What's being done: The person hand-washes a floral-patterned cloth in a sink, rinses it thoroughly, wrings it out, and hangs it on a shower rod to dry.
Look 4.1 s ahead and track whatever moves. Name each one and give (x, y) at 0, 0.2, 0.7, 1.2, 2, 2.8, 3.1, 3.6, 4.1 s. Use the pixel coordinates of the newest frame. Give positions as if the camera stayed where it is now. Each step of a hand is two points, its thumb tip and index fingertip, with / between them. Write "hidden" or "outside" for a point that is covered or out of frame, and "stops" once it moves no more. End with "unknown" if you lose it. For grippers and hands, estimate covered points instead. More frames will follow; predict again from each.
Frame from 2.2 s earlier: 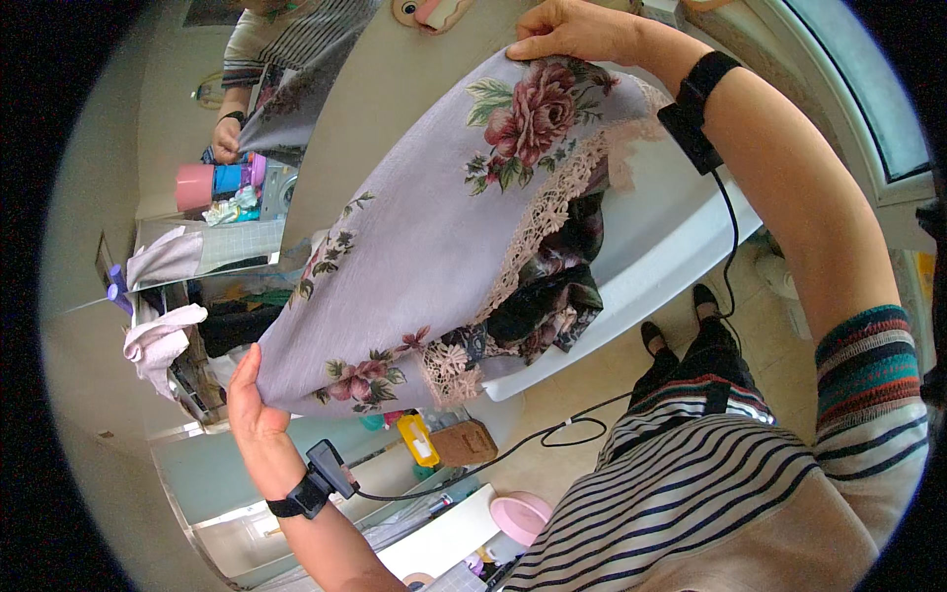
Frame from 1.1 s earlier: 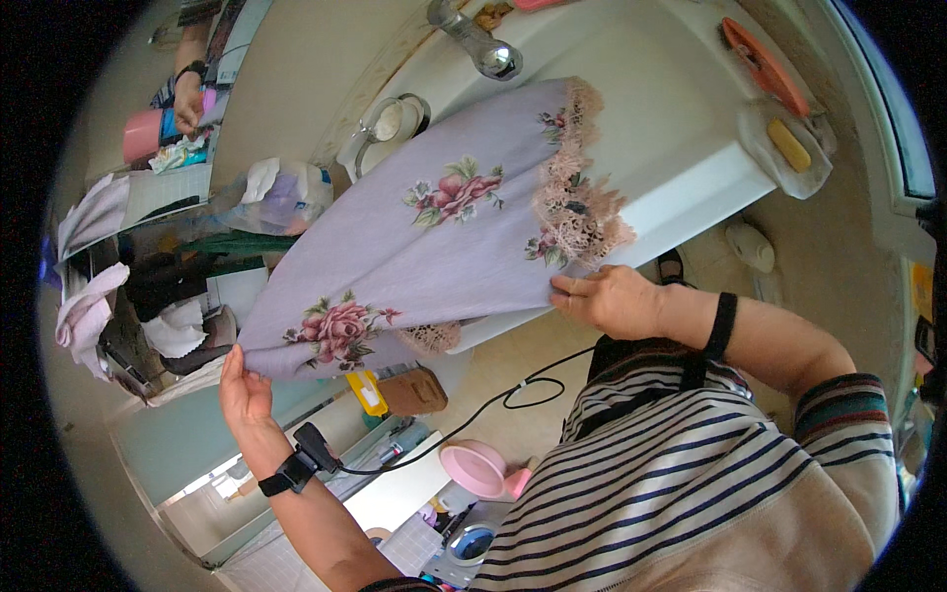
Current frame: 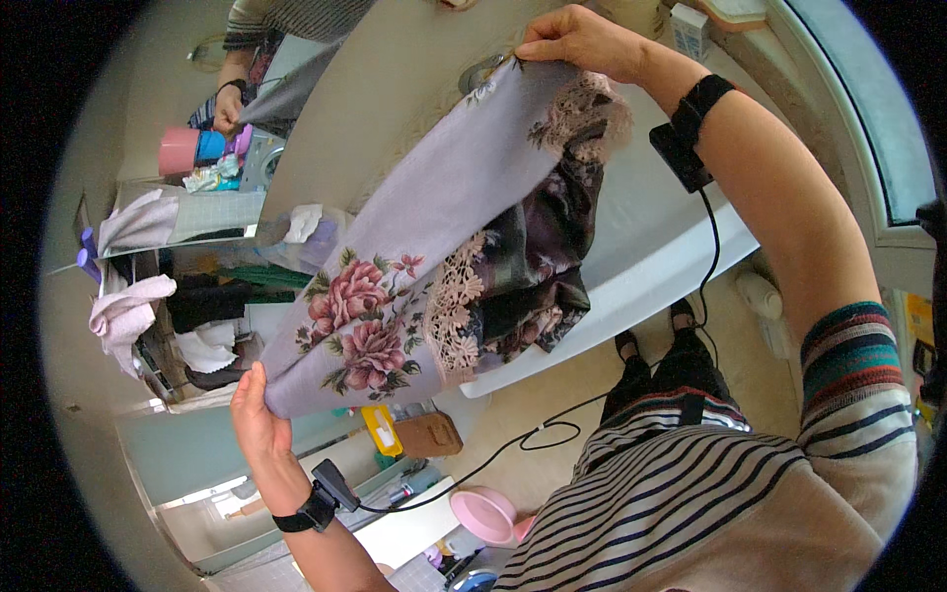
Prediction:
lavender floral cloth with lace trim: (451, 252) (447, 238) (409, 201) (422, 226) (453, 237) (447, 296) (445, 287) (452, 290) (466, 306)
left hand: (253, 363)/(262, 361) (247, 371)/(256, 369) (271, 403)/(286, 399) (297, 408)/(306, 427) (390, 305)/(393, 291) (298, 323)/(327, 308) (286, 313)/(317, 299) (277, 287)/(295, 283) (301, 333)/(312, 331)
right hand: (523, 56)/(534, 64) (515, 37)/(526, 42) outside outside (264, 125)/(296, 110) (511, 191)/(517, 191) (491, 289)/(500, 297) (478, 418)/(478, 412) (510, 440)/(500, 433)

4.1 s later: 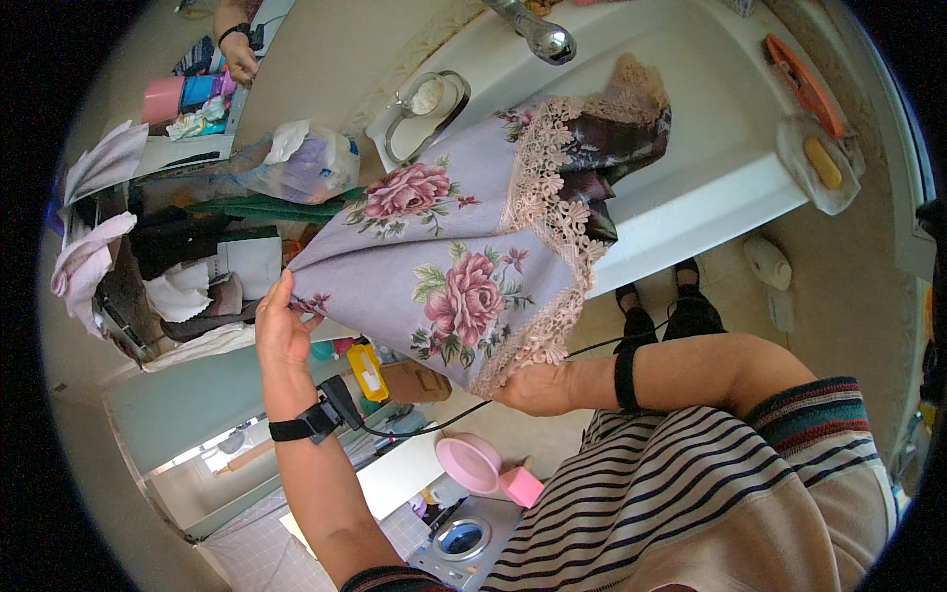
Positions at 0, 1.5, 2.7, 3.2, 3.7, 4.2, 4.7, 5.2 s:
lavender floral cloth with lace trim: (481, 244) (477, 236) (529, 186) (594, 144) (595, 149) (583, 145) (588, 161) (589, 169)
left hand: (285, 270)/(298, 269) (351, 340)/(355, 321) (429, 364)/(427, 351) (426, 359)/(423, 346) (458, 311)/(440, 283) (494, 210)/(470, 188) (540, 136)/(484, 138) (539, 133)/(534, 129)
right hand: (519, 402)/(508, 393) (442, 316)/(412, 238) (480, 275)/(449, 248) (684, 93)/(676, 51) (638, 203)/(596, 140) (612, 165)/(596, 124) (635, 113)/(628, 65) (609, 128)/(608, 119)

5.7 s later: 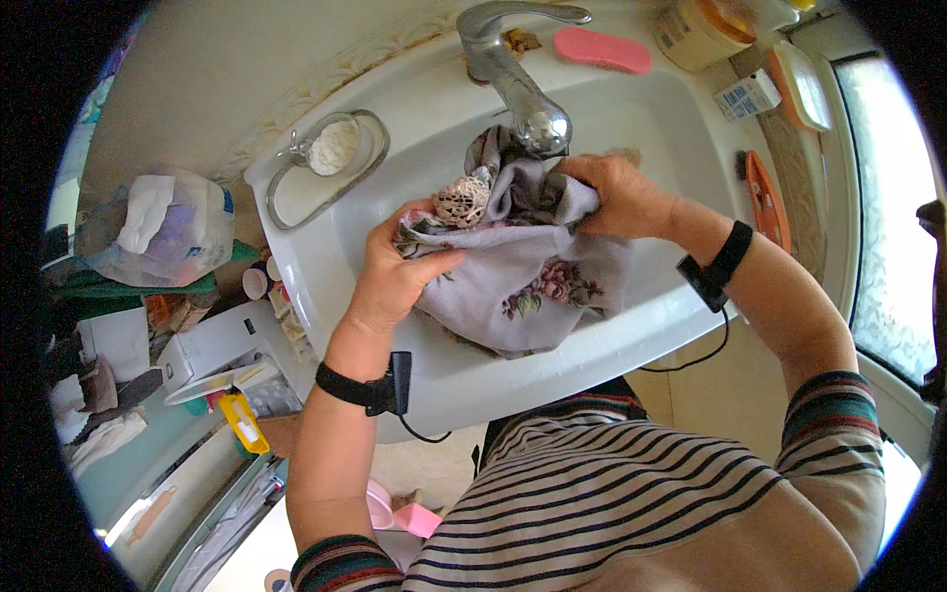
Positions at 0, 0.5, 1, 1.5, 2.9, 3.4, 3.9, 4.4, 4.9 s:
lavender floral cloth with lace trim: (518, 252) (504, 242) (497, 237) (492, 229) (495, 263) (523, 229) (510, 222) (503, 216) (509, 237)
left hand: (457, 255)/(451, 214) (478, 345)/(484, 311) (477, 299)/(481, 240) (473, 217)/(456, 195) (415, 302)/(420, 255) (460, 340)/(435, 258) (488, 262)/(470, 221) (469, 213)/(449, 202) (469, 218)/(425, 191)
right hand: (582, 225)/(552, 181) (620, 273)/(605, 243) (547, 249)/(505, 226) (537, 228)/(529, 198) (633, 250)/(622, 225) (625, 278)/(593, 229) (538, 246)/(515, 207) (527, 188)/(521, 163) (557, 174)/(551, 140)

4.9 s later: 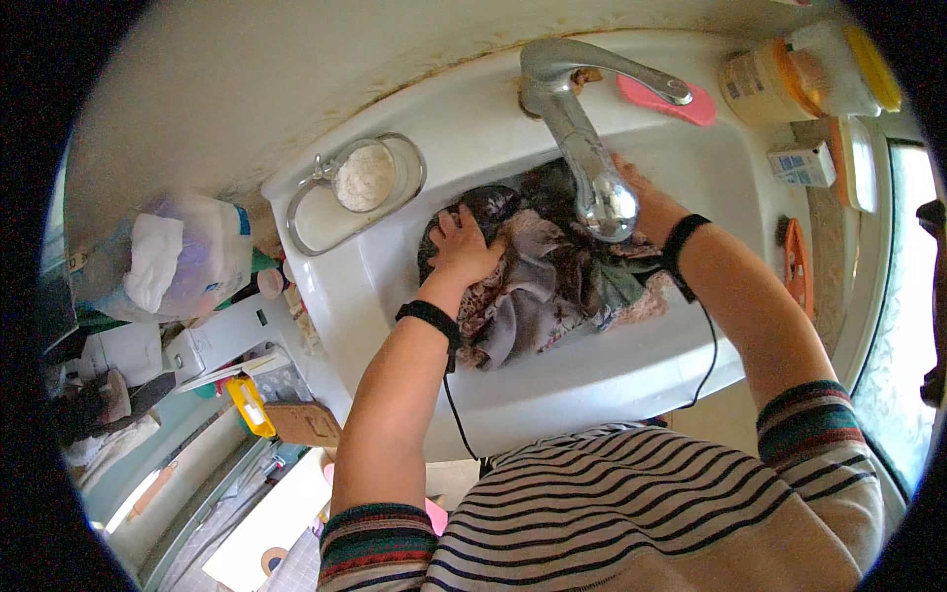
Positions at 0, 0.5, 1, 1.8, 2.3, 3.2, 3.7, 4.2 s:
lavender floral cloth with lace trim: (540, 266) (552, 274) (594, 300) (557, 265) (530, 249) (515, 274) (522, 271) (514, 284)
left hand: (501, 244)/(456, 208) (492, 256)/(474, 224) (477, 323)/(464, 294) (506, 368)/(506, 333) (407, 396)/(400, 383) (396, 427)/(382, 413) (394, 439)/(384, 429) (385, 439)/(379, 431)
right hand: (595, 207)/(593, 168) (605, 191)/(606, 170) (720, 254)/(728, 219) (544, 336)/(490, 287) (518, 245)/(500, 219) (505, 330)/(435, 281) (461, 259)/(454, 196) (499, 308)/(479, 249)

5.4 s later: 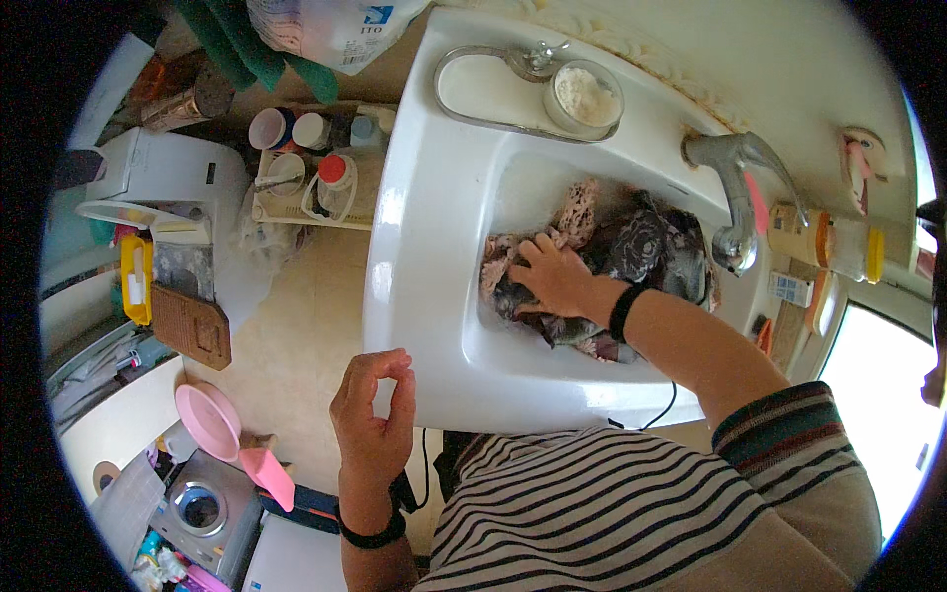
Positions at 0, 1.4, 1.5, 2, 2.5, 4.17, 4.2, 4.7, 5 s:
lavender floral cloth with lace trim: (604, 269) (610, 272) (607, 264) (602, 255) (647, 281) (678, 304) (666, 299) (612, 277) (598, 267)
left hand: (404, 375)/(402, 356) (412, 400)/(410, 386) (400, 398)/(398, 385) (418, 393)/(414, 371) (572, 299)/(560, 231) (563, 293)/(584, 271) (554, 305)/(574, 282) (550, 328)/(585, 273) (552, 279)/(561, 259)
right hand: (517, 314)/(517, 275) (495, 314)/(489, 258) (502, 285)/(500, 243) (551, 210)/(585, 186) (700, 248)/(712, 241) (733, 345)/(737, 325) (717, 347)/(720, 324) (615, 342)/(609, 281) (597, 300)/(595, 254)

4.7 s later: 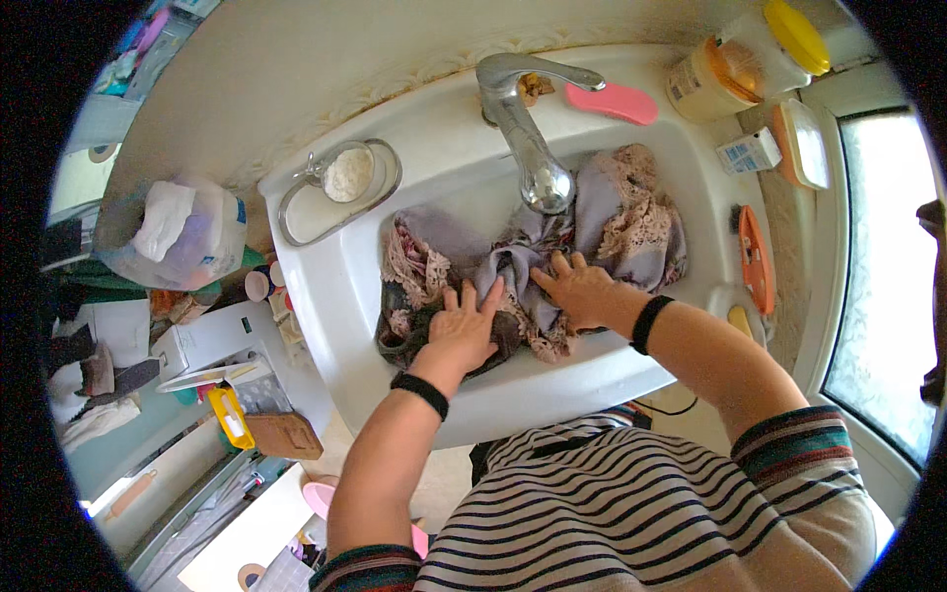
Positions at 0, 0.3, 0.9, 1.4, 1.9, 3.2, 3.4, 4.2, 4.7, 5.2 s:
lavender floral cloth with lace trim: (530, 266) (528, 259) (524, 266) (520, 295) (527, 270) (524, 271) (517, 270) (527, 316) (513, 366) (561, 291)
left hand: (488, 342)/(495, 280) (483, 295)/(489, 272) (457, 247)/(396, 221) (461, 302)/(454, 289) (414, 359)/(402, 332) (440, 375)/(434, 343) (448, 357)/(434, 317) (476, 365)/(452, 361) unknown
right hand: (573, 323)/(533, 271) (544, 290)/(522, 248) (584, 205)/(621, 148) (601, 274)/(584, 231) (665, 271)/(653, 212) (634, 292)/(616, 240) (604, 281)/(595, 217) (593, 322)/(610, 304) unknown

